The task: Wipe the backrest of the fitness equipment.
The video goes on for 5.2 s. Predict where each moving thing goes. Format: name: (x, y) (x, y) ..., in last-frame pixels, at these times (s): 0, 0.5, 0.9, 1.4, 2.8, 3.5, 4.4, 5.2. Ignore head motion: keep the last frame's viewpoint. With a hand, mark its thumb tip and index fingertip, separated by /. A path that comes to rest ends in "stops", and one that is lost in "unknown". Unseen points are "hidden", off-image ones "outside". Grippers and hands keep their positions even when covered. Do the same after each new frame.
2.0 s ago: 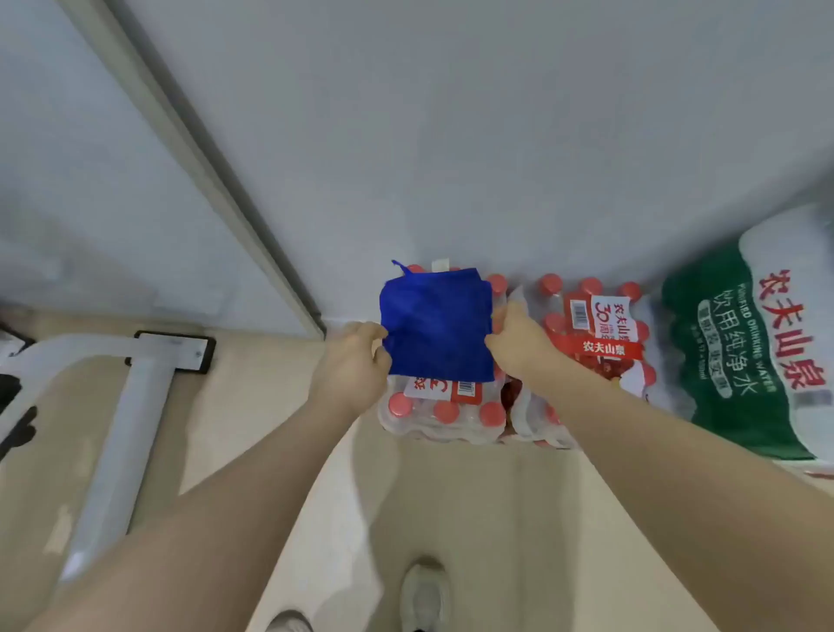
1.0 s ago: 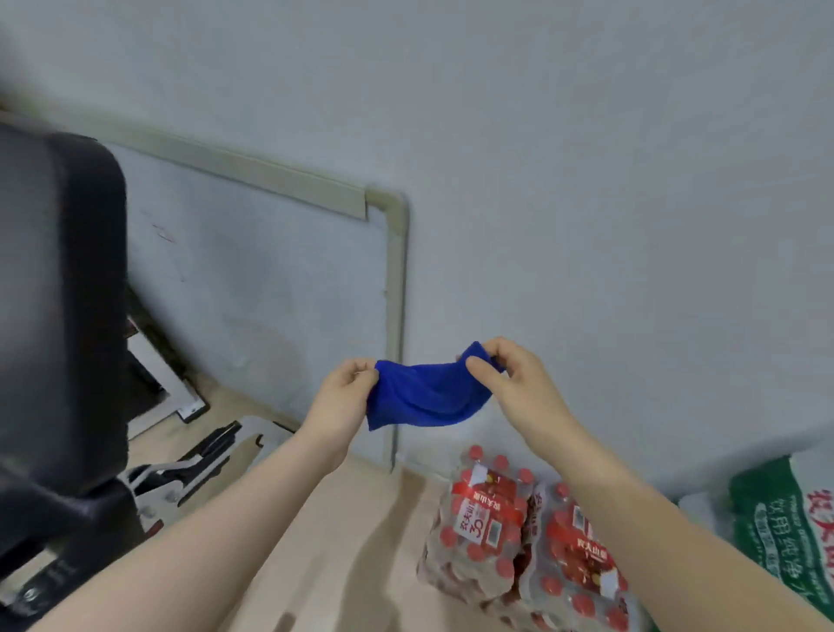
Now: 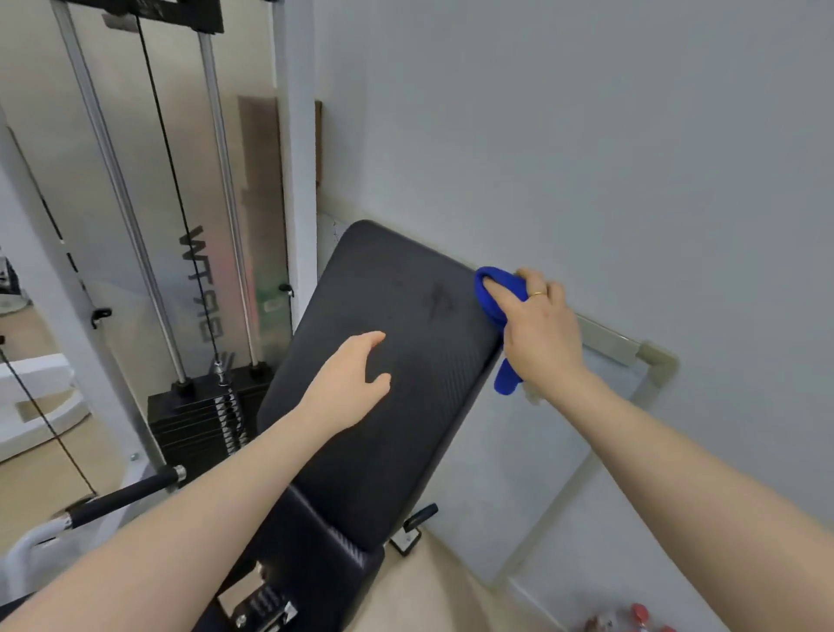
blue towel: (503, 319) (506, 350) (508, 323) (508, 293) (469, 304) (424, 287) (420, 284) (381, 273)
left hand: (387, 372)/(383, 330) (396, 366)/(381, 285) (397, 364)/(382, 287) (396, 366)/(374, 294) (381, 343)/(339, 272) (382, 339)/(341, 270) (356, 327)/(320, 281) (344, 367)/(308, 291)
right hand: (522, 319)/(492, 274) (446, 352)/(433, 328) (464, 306)/(449, 285) (463, 274)/(456, 277) (421, 298)/(413, 284) (385, 240)/(384, 243) (365, 251)/(361, 254) (340, 239)/(337, 242)

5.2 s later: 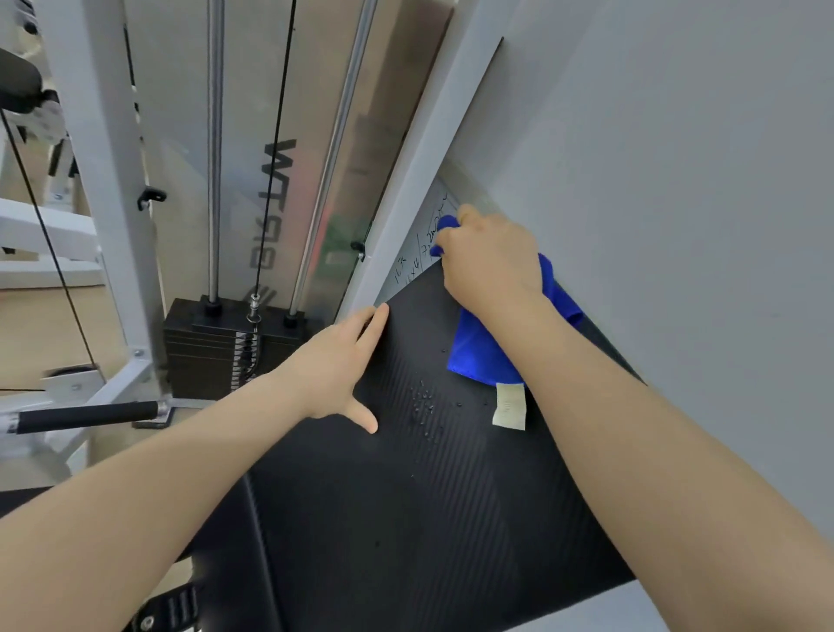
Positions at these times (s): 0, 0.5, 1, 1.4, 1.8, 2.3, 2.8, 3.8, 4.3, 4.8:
blue towel: (495, 319) (514, 322) (485, 350) (497, 386) (520, 351) (556, 431) (509, 597) (632, 580) (666, 566) outside
left hand: (385, 429)/(384, 296) (387, 427)/(375, 304) (384, 425)/(370, 314) (383, 426)/(367, 322) (405, 491)/(396, 362) (407, 496)/(370, 378) (404, 492)/(374, 394) (457, 591)/(400, 440) (456, 586)/(400, 465) (399, 554)/(382, 458)
right hand: (461, 246)/(453, 246) (480, 245)/(471, 247) (439, 274)/(433, 268) (429, 329)/(424, 327) (496, 275)/(482, 275) (514, 378)/(508, 376) (464, 548)/(452, 541) (598, 542)/(590, 531) (655, 498)/(651, 495) (529, 569)/(512, 559)

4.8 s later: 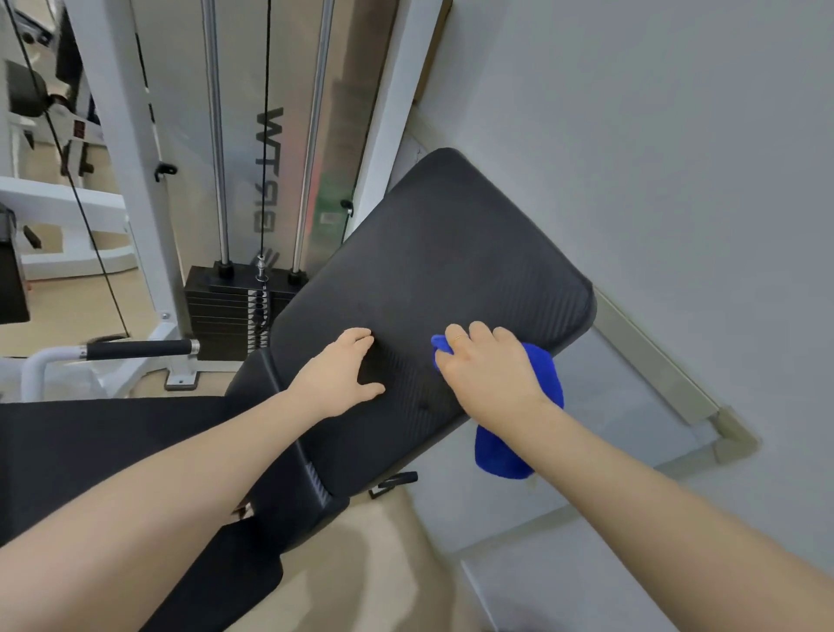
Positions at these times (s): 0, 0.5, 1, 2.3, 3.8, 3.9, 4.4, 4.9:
blue towel: (511, 410) (434, 315) (444, 324) (438, 293) (459, 241) (437, 277) (425, 265) (395, 279)
left hand: (386, 383)/(370, 326) (372, 380)/(344, 305) (353, 350)/(339, 274) (358, 311)/(346, 243) (360, 310)/(338, 248) (358, 311)/(332, 255) (347, 343)/(331, 271) (343, 346)/(314, 280)
right hand: (469, 362)/(460, 363) (417, 280)/(412, 279) (428, 275)/(424, 279) (422, 261)/(415, 256) (465, 180)/(464, 178) (433, 233)/(432, 226) (413, 211)/(411, 214) (374, 226)/(370, 224)

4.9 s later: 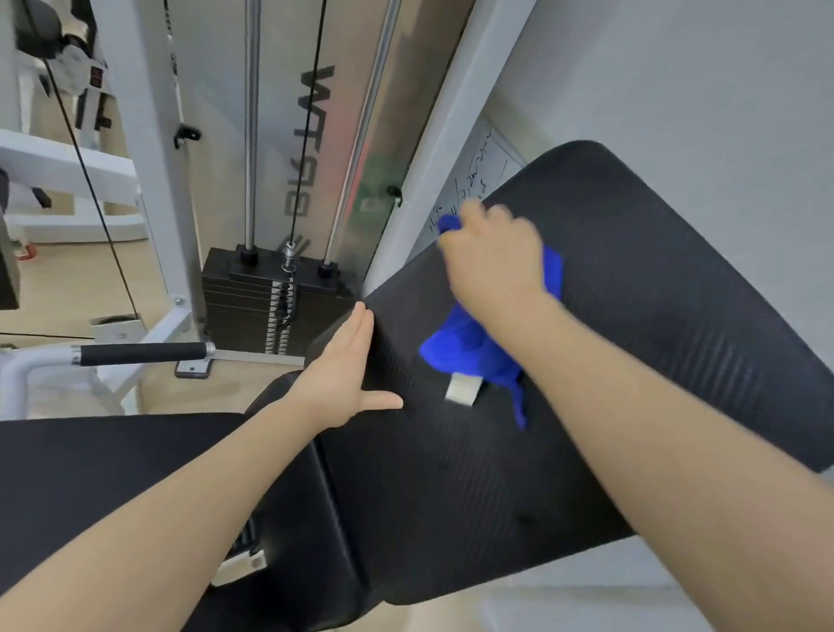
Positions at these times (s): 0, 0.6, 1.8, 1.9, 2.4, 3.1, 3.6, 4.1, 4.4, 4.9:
blue towel: (485, 319) (487, 377) (632, 547) (715, 516) (597, 588) (518, 615) (528, 517) (542, 424) (430, 469) (460, 381)
left hand: (403, 397)/(368, 303) (393, 407)/(364, 316) (489, 551)/(464, 397) (502, 563)/(465, 405) (490, 539)/(416, 414) (430, 540)/(381, 428) (381, 478)/(357, 370) (377, 477)/(358, 366) (367, 467)/(345, 372) (358, 384)/(334, 305)
right hand: (466, 244)/(457, 239) (464, 324)/(461, 323) (610, 505)/(593, 489) (703, 446)/(690, 440) (579, 554)/(567, 555) (494, 586)/(486, 584) (485, 473)/(466, 432) (544, 369)/(527, 341) (383, 418)/(377, 403) (434, 344)/(422, 322)

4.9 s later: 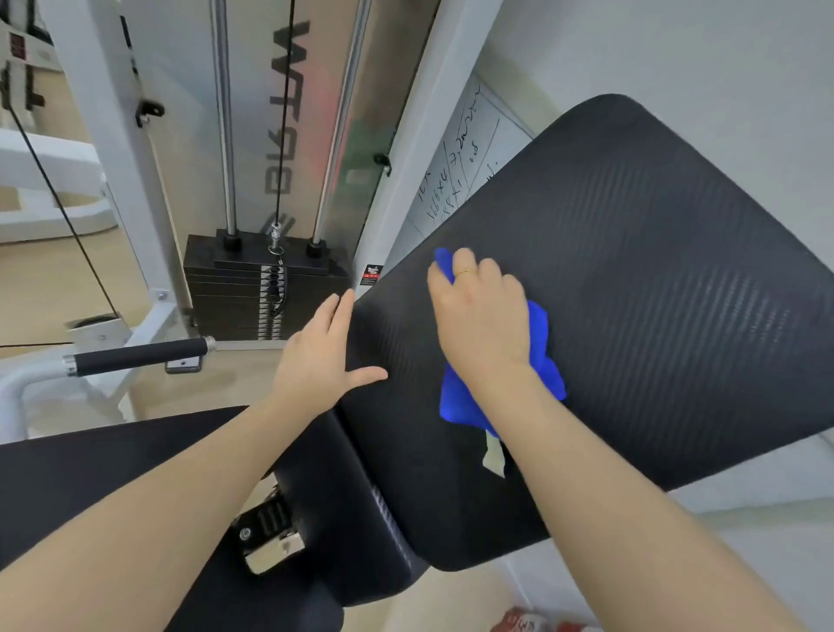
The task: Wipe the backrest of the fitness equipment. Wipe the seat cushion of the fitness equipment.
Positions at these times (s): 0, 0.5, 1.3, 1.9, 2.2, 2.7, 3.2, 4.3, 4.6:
blue towel: (493, 354) (504, 281) (472, 287) (551, 238) (534, 293) (488, 360) (463, 332) (394, 387) (417, 399)
left hand: (386, 367)/(350, 288) (394, 373)/(358, 296) (392, 374)/(356, 297) (439, 359)/(433, 253) (432, 377)/(430, 256) (399, 402)/(350, 310) (341, 432)/(330, 347) (314, 428)/(320, 365) (314, 430)/(321, 360)
right hand: (462, 320)/(447, 298) (504, 236)/(495, 222) (467, 220)/(454, 213) (580, 155)/(568, 142) (528, 213)/(514, 204) (465, 318)/(446, 313) (469, 292)/(447, 280) (368, 330)/(362, 331) (408, 363)/(393, 363)

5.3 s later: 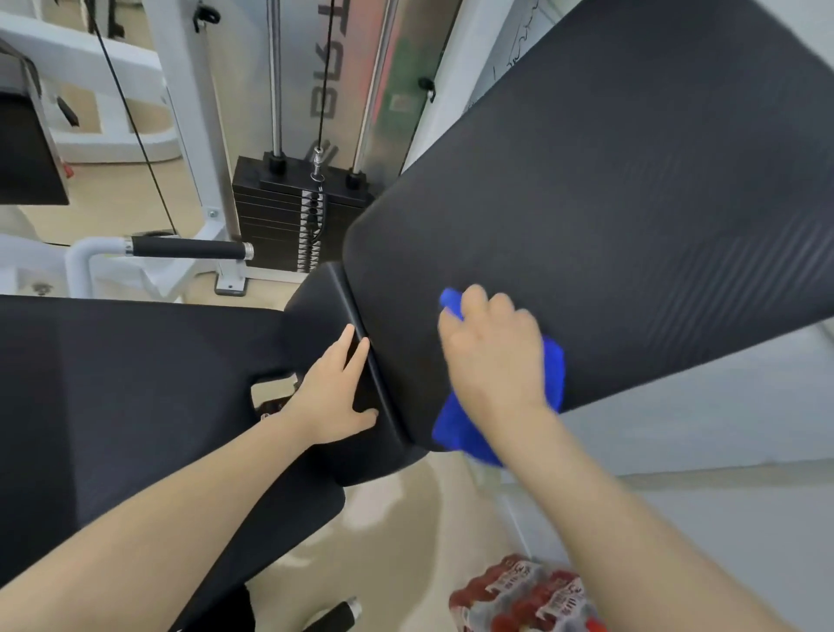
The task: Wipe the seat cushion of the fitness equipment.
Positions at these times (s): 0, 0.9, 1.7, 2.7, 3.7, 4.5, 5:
blue towel: (498, 388) (487, 411) (355, 290) (325, 308) (318, 332) (345, 374) (357, 335)
left hand: (382, 408)/(366, 328) (355, 422)/(362, 356) (315, 342)/(309, 279) (236, 367)/(235, 313) (233, 369)/(236, 315) (251, 378)/(239, 338) (261, 466)/(253, 375)
right hand: (486, 343)/(470, 353) (448, 388)/(434, 407) (315, 243)/(315, 249) (301, 270)/(297, 274) (272, 307)/(274, 312) (290, 366)/(290, 369) (311, 321)/(310, 317)

